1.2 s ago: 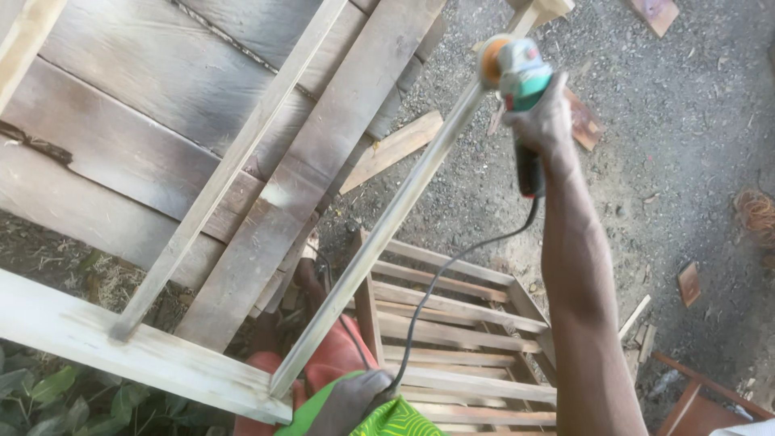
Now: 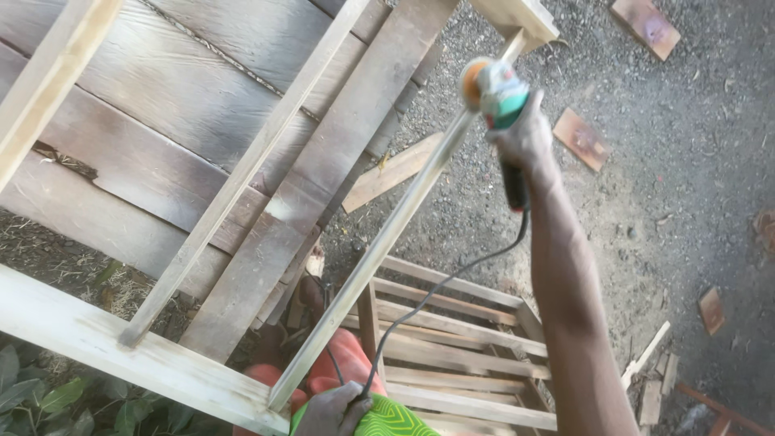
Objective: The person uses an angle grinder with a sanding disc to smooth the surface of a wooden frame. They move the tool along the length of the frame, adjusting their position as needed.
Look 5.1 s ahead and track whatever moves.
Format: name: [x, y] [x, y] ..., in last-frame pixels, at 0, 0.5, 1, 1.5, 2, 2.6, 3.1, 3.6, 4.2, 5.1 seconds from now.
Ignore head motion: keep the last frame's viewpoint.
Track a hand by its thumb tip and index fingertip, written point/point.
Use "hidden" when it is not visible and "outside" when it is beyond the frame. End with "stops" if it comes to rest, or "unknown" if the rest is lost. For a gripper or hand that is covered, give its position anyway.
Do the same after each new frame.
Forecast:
green angle grinder with orange sanding disc: [505, 107] [444, 206] [535, 91] [523, 113] [529, 79] [417, 231] [390, 307] [343, 341] [340, 392] [135, 340]
black power cord: [436, 288] [385, 322] [445, 275] [446, 296] [457, 290] [394, 350] [363, 385] [340, 413] outside outside
left hand: [372, 399]/[368, 395] [352, 394]/[348, 388] [374, 392]/[371, 385] [376, 405]/[371, 398] [387, 428]/[381, 420] outside outside/[349, 435] outside outside outside
right hand: [495, 129]/[529, 91] [439, 220]/[461, 189] [521, 129]/[556, 92] [515, 147]/[547, 110] [515, 114]/[551, 74] [411, 248]/[431, 213] [387, 319]/[396, 286] [346, 362]/[354, 319] [344, 418]/[352, 366] [158, 367]/[138, 308]

